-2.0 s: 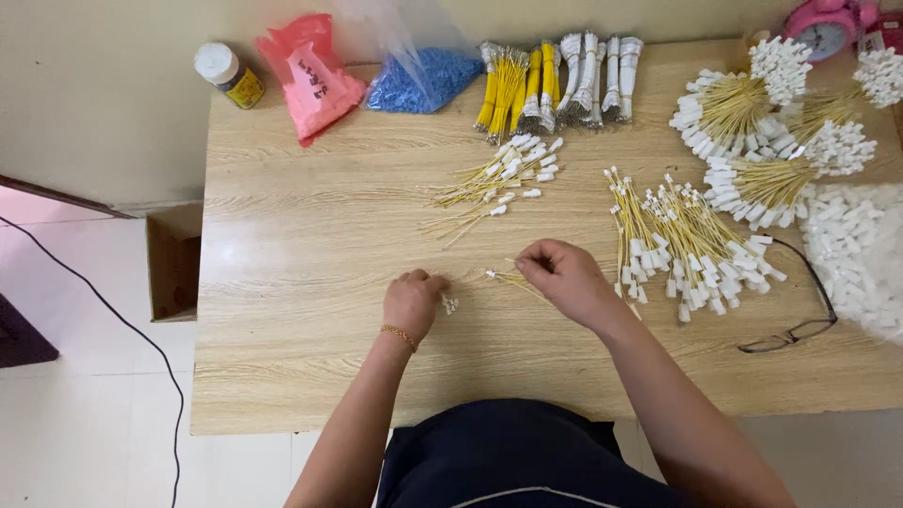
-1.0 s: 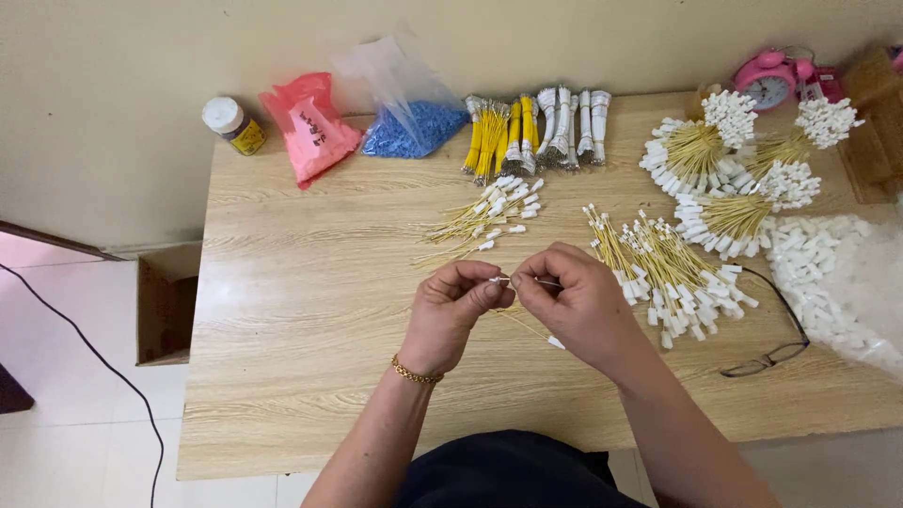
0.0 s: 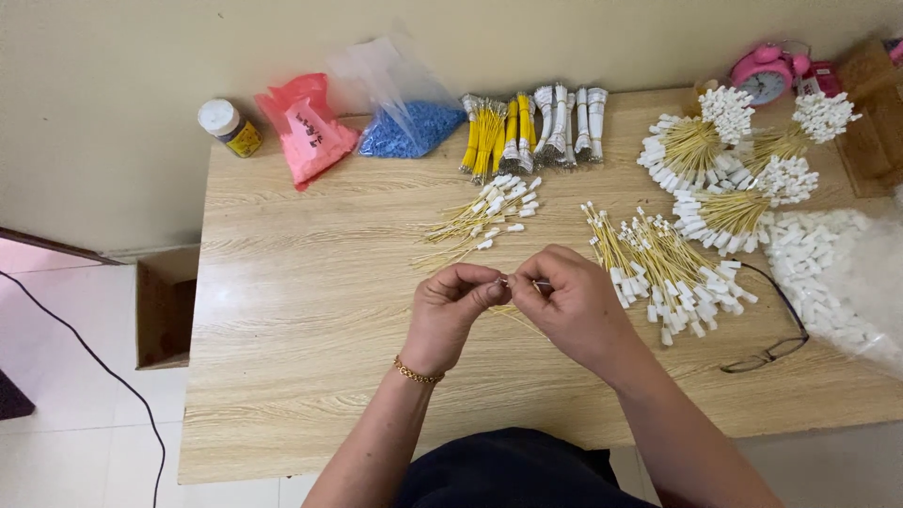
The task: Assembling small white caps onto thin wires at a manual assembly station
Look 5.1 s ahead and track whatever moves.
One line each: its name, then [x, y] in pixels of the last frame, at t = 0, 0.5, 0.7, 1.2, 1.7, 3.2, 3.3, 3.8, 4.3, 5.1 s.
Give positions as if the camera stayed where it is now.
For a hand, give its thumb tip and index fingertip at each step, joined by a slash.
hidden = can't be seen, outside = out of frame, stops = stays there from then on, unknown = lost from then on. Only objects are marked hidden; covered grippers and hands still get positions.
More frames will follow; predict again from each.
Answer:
thin yellow wire with white sleeve: [539, 284] [534, 285] [519, 272] [522, 272] [518, 281] [519, 282] [520, 282] [525, 286] stops
left hand: [501, 287]/[497, 275] [505, 288]/[501, 275] [495, 273]/[494, 264] [479, 275]/[495, 265] [493, 284]/[495, 268] [489, 279]/[496, 268] [490, 281]/[497, 270] [496, 284]/[503, 274] stops
right hand: [514, 280]/[522, 290] [510, 279]/[517, 289] [522, 256]/[514, 252] [523, 257]/[512, 261] [510, 276]/[497, 288] [514, 280]/[517, 284] stops

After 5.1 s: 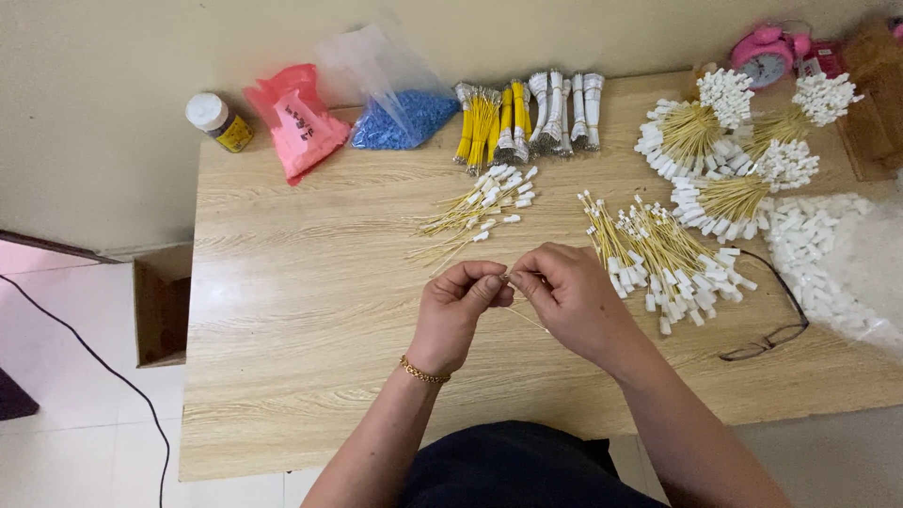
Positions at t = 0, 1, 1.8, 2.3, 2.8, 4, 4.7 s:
thin yellow wire with white sleeve: [525, 278] [520, 298] [520, 298] hidden hidden hidden hidden
thin yellow wire with white sleeve: hidden [484, 224] [511, 258] [474, 282] [496, 297] [529, 265] [532, 265]
small white cap: hidden hidden hidden hidden hidden [467, 259] [489, 259]
left hand: [494, 278]/[500, 271] [476, 304]/[476, 296] [511, 264]/[511, 257] [476, 282]/[480, 280] [470, 303]/[471, 297] [464, 266]/[464, 254] [486, 263]/[489, 248]
right hand: [513, 273]/[517, 281] [508, 232]/[508, 221] [539, 256]/[529, 245] [512, 277]/[508, 261] [490, 287]/[491, 291] [509, 267]/[508, 262] [509, 259]/[511, 265]

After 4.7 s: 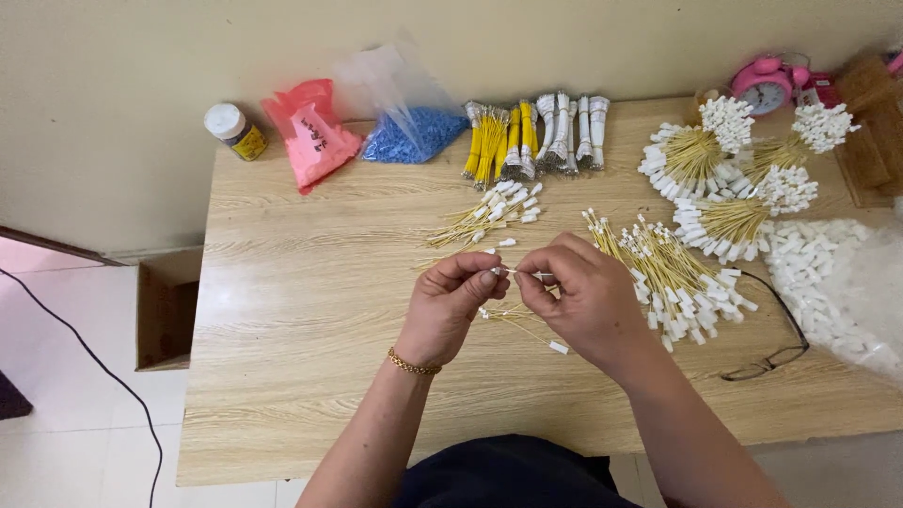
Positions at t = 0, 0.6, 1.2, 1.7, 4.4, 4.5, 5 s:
thin yellow wire with white sleeve: [539, 277] [537, 280] [526, 277] [535, 276] [526, 317] stops
small white cap: [495, 271] [498, 275] [489, 267] [493, 269] [485, 310] stops
left hand: [492, 274]/[496, 260] [494, 275]/[499, 263] [482, 269]/[487, 262] [485, 271]/[492, 262] [483, 248]/[460, 199] [456, 280]/[436, 247] [473, 276]/[458, 241]
right hand: [516, 270]/[519, 276] [521, 268]/[521, 280] [513, 273]/[506, 278] [516, 271]/[522, 274] [493, 214]/[488, 195] [506, 241]/[506, 232] [505, 257]/[507, 249]

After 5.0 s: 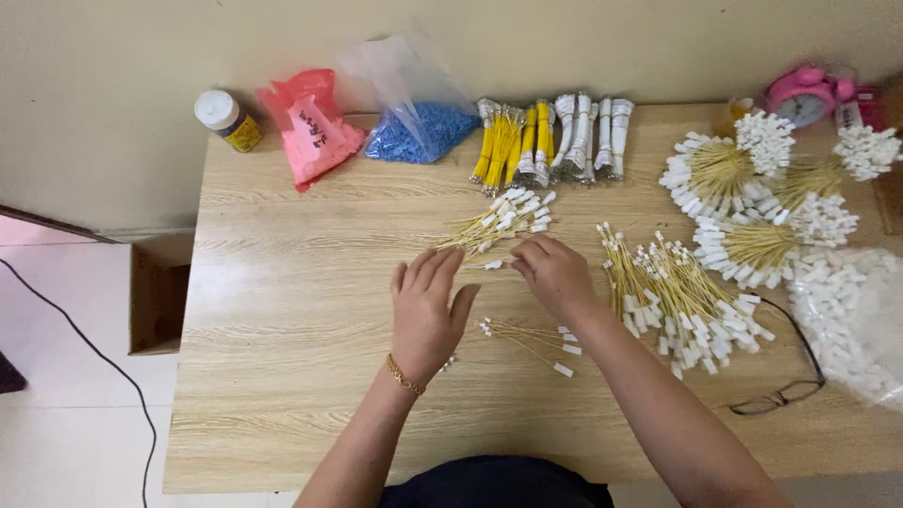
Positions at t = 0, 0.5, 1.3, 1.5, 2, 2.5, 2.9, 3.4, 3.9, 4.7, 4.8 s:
thin yellow wire with white sleeve: [488, 258] [530, 318] [510, 360] [522, 344] [531, 339] [547, 353] [568, 395] outside outside outside outside
small white cap: hidden hidden hidden hidden hidden [467, 303] [512, 307] [512, 274] [515, 314] [522, 317] [523, 314]
left hand: [478, 291]/[464, 253] [488, 297]/[495, 295] [477, 324]/[477, 322] [468, 344]/[459, 320] [452, 338]/[446, 335] [468, 309]/[464, 302] [504, 311]/[508, 306] [499, 276]/[510, 262] [501, 309]/[511, 311] [507, 308]/[519, 310] [509, 308]/[520, 309]
right hand: [512, 266]/[514, 258] [569, 297]/[567, 280] [489, 324]/[488, 324] [502, 311]/[504, 312] [502, 315]/[501, 309] [510, 312]/[509, 308] [520, 322]/[519, 315] [546, 312]/[550, 305] [543, 352]/[541, 366] stops

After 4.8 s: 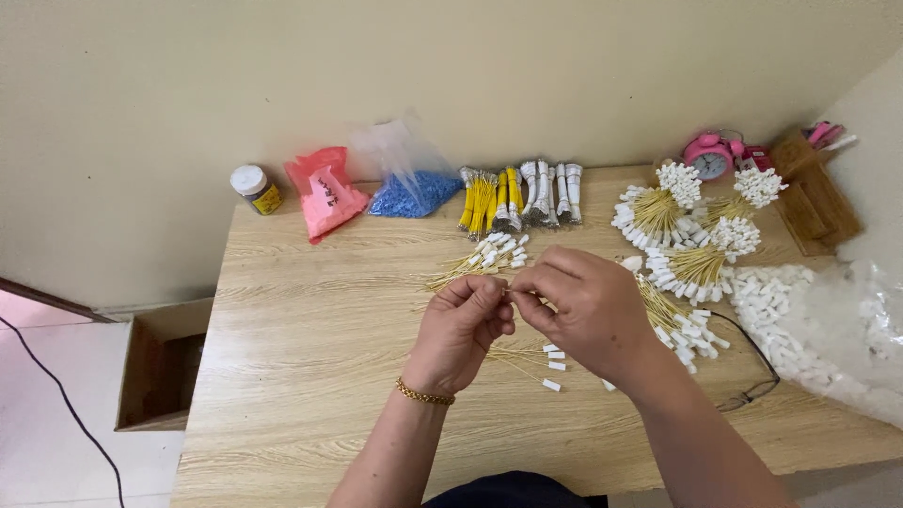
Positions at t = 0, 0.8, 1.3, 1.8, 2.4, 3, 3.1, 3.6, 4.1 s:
thin yellow wire with white sleeve: [536, 295] [530, 276] [535, 279] [535, 277] [527, 280] [524, 289] [525, 296] [527, 349] [553, 337]
thin yellow wire with white sleeve: hidden hidden hidden hidden hidden hidden hidden [455, 305] [508, 266]
small white cap: [504, 289] [506, 282] [508, 277] hidden hidden hidden [501, 291] [496, 343] [525, 332]
left hand: [493, 284]/[501, 286] [488, 261]/[497, 259] [495, 269]/[507, 265] [500, 272]/[509, 268] [493, 276]/[503, 272] [492, 284]/[499, 279] [492, 290]/[497, 284] [480, 304]/[473, 300] [542, 271]/[538, 260]
right hand: [518, 282]/[516, 294] [520, 292]/[517, 288] [524, 276]/[527, 279] [522, 275]/[524, 282] [515, 275]/[521, 280] [510, 282]/[514, 289] [510, 296]/[514, 296] [516, 356]/[514, 340] [547, 265]/[537, 250]

